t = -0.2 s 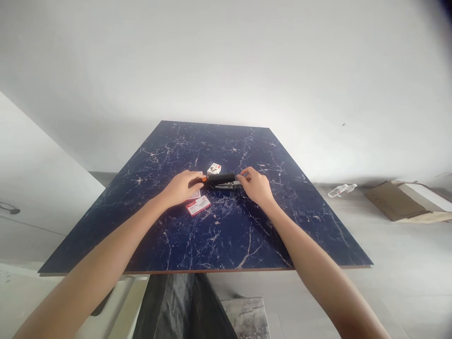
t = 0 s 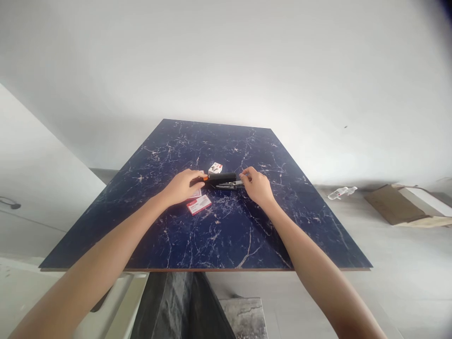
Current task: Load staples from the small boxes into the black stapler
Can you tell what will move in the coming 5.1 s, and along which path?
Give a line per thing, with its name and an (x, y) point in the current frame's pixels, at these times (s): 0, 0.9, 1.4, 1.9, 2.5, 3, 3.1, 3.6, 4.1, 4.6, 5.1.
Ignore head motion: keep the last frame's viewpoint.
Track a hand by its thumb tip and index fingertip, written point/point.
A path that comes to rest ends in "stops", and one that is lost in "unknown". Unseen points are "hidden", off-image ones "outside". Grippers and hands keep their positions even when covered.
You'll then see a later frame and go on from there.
left hand: (204, 183)/(206, 179) (204, 184)/(207, 177) (204, 184)/(207, 177) (205, 184)/(207, 177) (204, 184)/(206, 177) (204, 183)/(209, 174) (204, 184)/(210, 172) (206, 184)/(211, 165) (206, 184)/(210, 167) (208, 186)/(209, 167) (203, 196)/(213, 187)
right hand: (243, 175)/(242, 176) (241, 175)/(240, 177) (243, 175)/(241, 177) (243, 175)/(241, 174) (256, 171)/(252, 172) (237, 175)/(241, 160) (233, 175)/(240, 159) (230, 173)/(238, 158) (250, 165)/(249, 155) (242, 167)/(245, 159) (238, 170)/(230, 167)

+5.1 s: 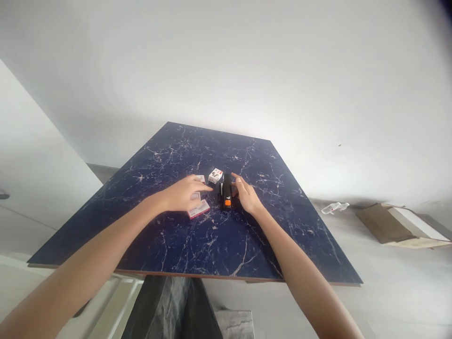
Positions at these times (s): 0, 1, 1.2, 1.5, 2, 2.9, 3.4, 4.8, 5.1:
black stapler with orange button: (227, 191) (227, 192) (227, 192) (228, 191) (229, 191) (229, 192) (229, 191) (249, 187) (260, 186)
red and white staple box: (198, 209) (206, 216) (212, 204) (218, 204) (219, 209) (219, 209) (219, 209) (241, 202) (252, 198)
red and white staple box: (196, 197) (207, 211) (213, 199) (219, 200) (219, 204) (219, 204) (219, 204) (243, 198) (253, 194)
red and white staple box: (200, 179) (200, 179) (200, 179) (200, 179) (198, 180) (218, 198) (219, 197) (240, 191) (251, 189)
small white printed cube box: (215, 177) (215, 177) (215, 177) (215, 177) (215, 177) (215, 177) (215, 177) (235, 180) (270, 174)
left hand: (204, 201)/(213, 193) (200, 228)/(218, 202) (212, 215)/(219, 190) (218, 216)/(221, 183) (200, 183)/(201, 177) (218, 217)/(218, 198) (219, 199)/(220, 179) (235, 207)/(234, 170) (273, 197)/(270, 167)
right hand: (239, 178)/(231, 174) (238, 179)/(227, 183) (237, 179)/(229, 178) (230, 197)/(232, 201) (234, 210)/(240, 205) (234, 202)/(242, 200) (234, 203)/(238, 199) (267, 171)/(264, 168) (307, 169)/(304, 164)

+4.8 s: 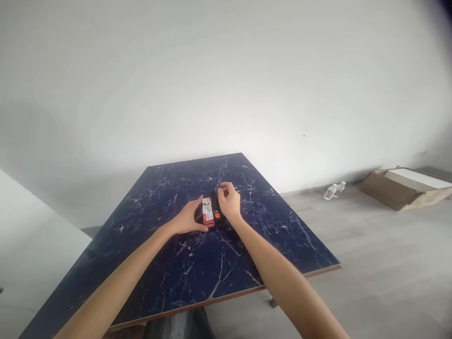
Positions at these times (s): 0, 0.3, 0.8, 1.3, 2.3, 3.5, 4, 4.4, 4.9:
black stapler with orange button: (215, 206) (226, 202) (242, 195) (256, 190) stops
red and white staple box: (209, 223) (220, 216) (236, 206) (249, 198) stops
red and white staple box: (209, 218) (220, 212) (236, 203) (249, 195) stops
red and white staple box: (208, 213) (218, 207) (234, 198) (248, 191) stops
small white printed cube box: (207, 202) (238, 186) (243, 182) stops
left hand: (207, 229)/(202, 195) (243, 207)/(235, 180) (247, 201)/(241, 179) (203, 187)/(206, 192) (204, 196)/(207, 199) (209, 195)/(210, 198) (211, 193)/(215, 186) (211, 192)/(214, 179) (182, 201)/(181, 191)
right hand: (223, 188)/(222, 186) (255, 175)/(253, 172) (256, 176)/(256, 173) (209, 194)/(204, 191) (211, 194)/(209, 197) (215, 195)/(215, 198) (218, 196)/(217, 201) (203, 197)/(203, 186) (238, 196)/(237, 185)

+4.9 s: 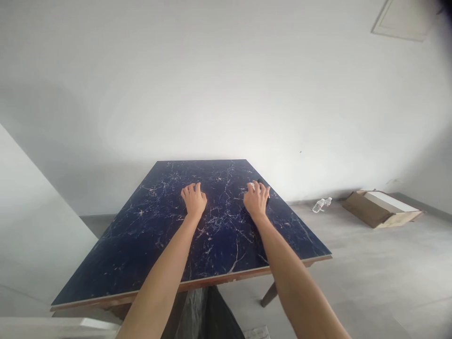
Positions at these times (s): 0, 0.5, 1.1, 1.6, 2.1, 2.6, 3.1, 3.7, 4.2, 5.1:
black stapler with orange button: (262, 191) (261, 191) (206, 194) (176, 200) (177, 200) (177, 203) stops
red and white staple box: (255, 199) (254, 199) (201, 209) hidden hidden hidden hidden hidden hidden hidden
red and white staple box: (255, 196) (254, 196) (200, 205) hidden hidden hidden hidden (165, 204) stops
red and white staple box: (255, 192) (253, 192) (200, 201) (169, 200) (166, 200) (166, 202) (167, 200) (155, 198) (158, 195) (161, 198)
small white printed cube box: (251, 187) (251, 186) (197, 194) (172, 193) stops
left hand: (200, 194)/(200, 185) (160, 200)/(159, 191) (166, 204)/(172, 197) (163, 201)/(164, 197) (167, 208)/(163, 196) (166, 207)/(162, 196) (162, 202)/(162, 204) (152, 199)/(151, 197) (152, 201)/(152, 195) (155, 201)/(154, 196)
right hand: (251, 194)/(249, 185) (261, 189)/(263, 187) (206, 197)/(208, 194) (187, 198)/(186, 191) (190, 205)/(184, 196) (191, 201)/(187, 194) (199, 198)/(193, 196) (194, 202)/(190, 200) (198, 203)/(190, 202) (199, 202)/(190, 201)

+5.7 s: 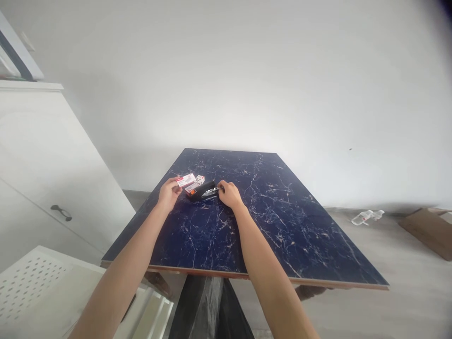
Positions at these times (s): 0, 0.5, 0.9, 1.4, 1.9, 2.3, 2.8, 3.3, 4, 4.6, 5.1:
black stapler with orange button: (203, 191) (202, 191) (203, 190) (208, 190) (212, 192) (214, 193) (214, 193) (214, 193) hidden hidden (210, 190)
red and white staple box: (186, 181) (193, 180) (195, 181) (197, 182) (198, 184) (204, 187) (201, 182) (202, 184) (207, 192) (211, 188) (188, 180)
left hand: (181, 183)/(179, 179) (188, 181)/(187, 178) (190, 181)/(188, 179) (192, 183)/(190, 180) (193, 184)/(192, 180) (200, 188)/(198, 184) (196, 183)/(194, 178) (199, 188)/(197, 181) (203, 192)/(203, 189) (206, 191)/(204, 186) (187, 182)/(186, 181)
right hand: (222, 190)/(217, 187) (218, 187)/(216, 187) (219, 187)/(217, 188) (222, 189)/(216, 189) (227, 184)/(224, 183) (226, 190)/(222, 187) (227, 185)/(229, 183) (227, 182)/(227, 182) (218, 190)/(220, 186) (221, 186)/(218, 183) (223, 191)/(224, 182)

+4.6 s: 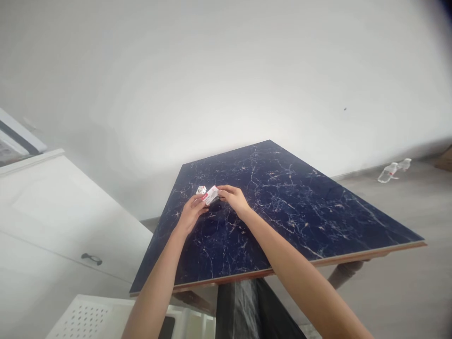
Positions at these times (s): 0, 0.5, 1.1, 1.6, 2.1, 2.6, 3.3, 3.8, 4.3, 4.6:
red and white staple box: hidden (194, 203) (194, 203) (194, 203) (194, 203) (194, 203) (201, 205) (198, 208) (203, 226) (203, 226)
red and white staple box: (210, 196) (188, 194) (192, 199) (195, 201) (193, 202) (190, 202) hidden hidden (188, 204) (188, 204)
left hand: (205, 200)/(204, 195) (188, 197)/(187, 196) (193, 200)/(192, 195) (202, 203)/(200, 200) (194, 201)/(195, 197) (187, 202)/(190, 199) (206, 201)/(206, 199) (196, 210)/(198, 210) (197, 215)/(195, 210) (200, 207)/(199, 201)
right hand: (218, 191)/(216, 189) (223, 195)/(222, 185) (216, 208)/(217, 189) (204, 218)/(213, 187) (211, 218)/(213, 186) (212, 218)/(215, 186) (214, 218)/(214, 186) (214, 219)/(214, 187) (215, 211)/(214, 190) (215, 209)/(217, 195)

